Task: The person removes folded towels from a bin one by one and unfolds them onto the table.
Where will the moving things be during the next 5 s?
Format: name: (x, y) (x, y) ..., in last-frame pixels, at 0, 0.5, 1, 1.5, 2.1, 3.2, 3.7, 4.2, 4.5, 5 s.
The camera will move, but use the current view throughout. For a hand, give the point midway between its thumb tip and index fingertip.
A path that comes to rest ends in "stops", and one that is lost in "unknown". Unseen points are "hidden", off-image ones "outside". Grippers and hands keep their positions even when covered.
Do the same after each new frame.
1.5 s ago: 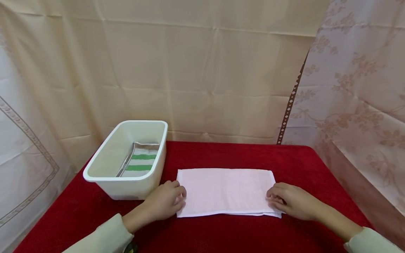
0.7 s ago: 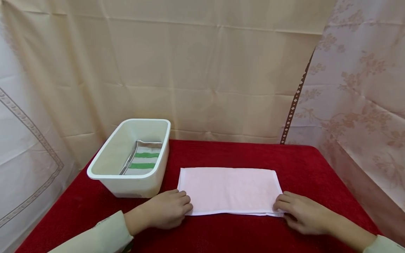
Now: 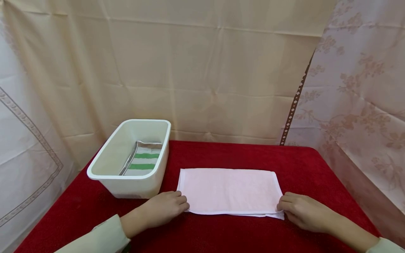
pink towel: (230, 191) (230, 189) (230, 189) (230, 187) (231, 181) (230, 172) (229, 173) stops
left hand: (184, 209) (186, 194) (187, 172) (189, 163) (193, 149) (192, 132) (190, 134) (192, 135) (191, 137) (190, 140)
right hand: (281, 211) (281, 201) (280, 182) (276, 172) (274, 160) (268, 140) (262, 137) (261, 139) (260, 140) (260, 142)

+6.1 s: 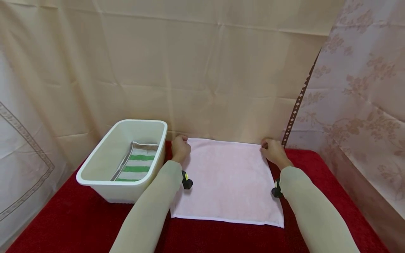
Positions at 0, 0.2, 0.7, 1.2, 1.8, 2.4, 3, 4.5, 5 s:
left hand: (188, 142) (188, 141) (192, 139) (201, 156) (199, 183) (188, 209) (183, 217) (179, 217) (178, 219)
right hand: (261, 147) (262, 147) (260, 148) (259, 156) (263, 173) (263, 199) (268, 221) (281, 226) (281, 229)

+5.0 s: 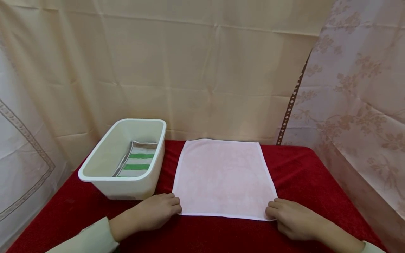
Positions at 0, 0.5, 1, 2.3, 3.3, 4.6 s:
left hand: (178, 213) (177, 214) (177, 216) (168, 182) (110, 146) (100, 150)
right hand: (277, 221) (276, 222) (266, 215) (232, 185) (210, 159) (177, 137)

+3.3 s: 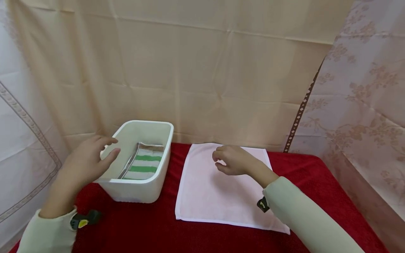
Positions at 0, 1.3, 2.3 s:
left hand: (119, 147) (108, 151) (106, 151)
right hand: (217, 163) (185, 140) (147, 130)

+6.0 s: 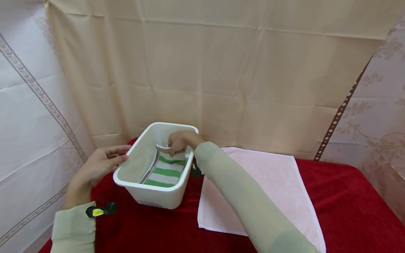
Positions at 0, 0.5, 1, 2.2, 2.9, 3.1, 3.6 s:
green and white striped towel: (166, 169) (165, 168) (166, 168) (165, 165) (164, 162) (163, 160) (162, 156)
right hand: (173, 155) (167, 153) (170, 154) (167, 148) (160, 141) (160, 138) (158, 133)

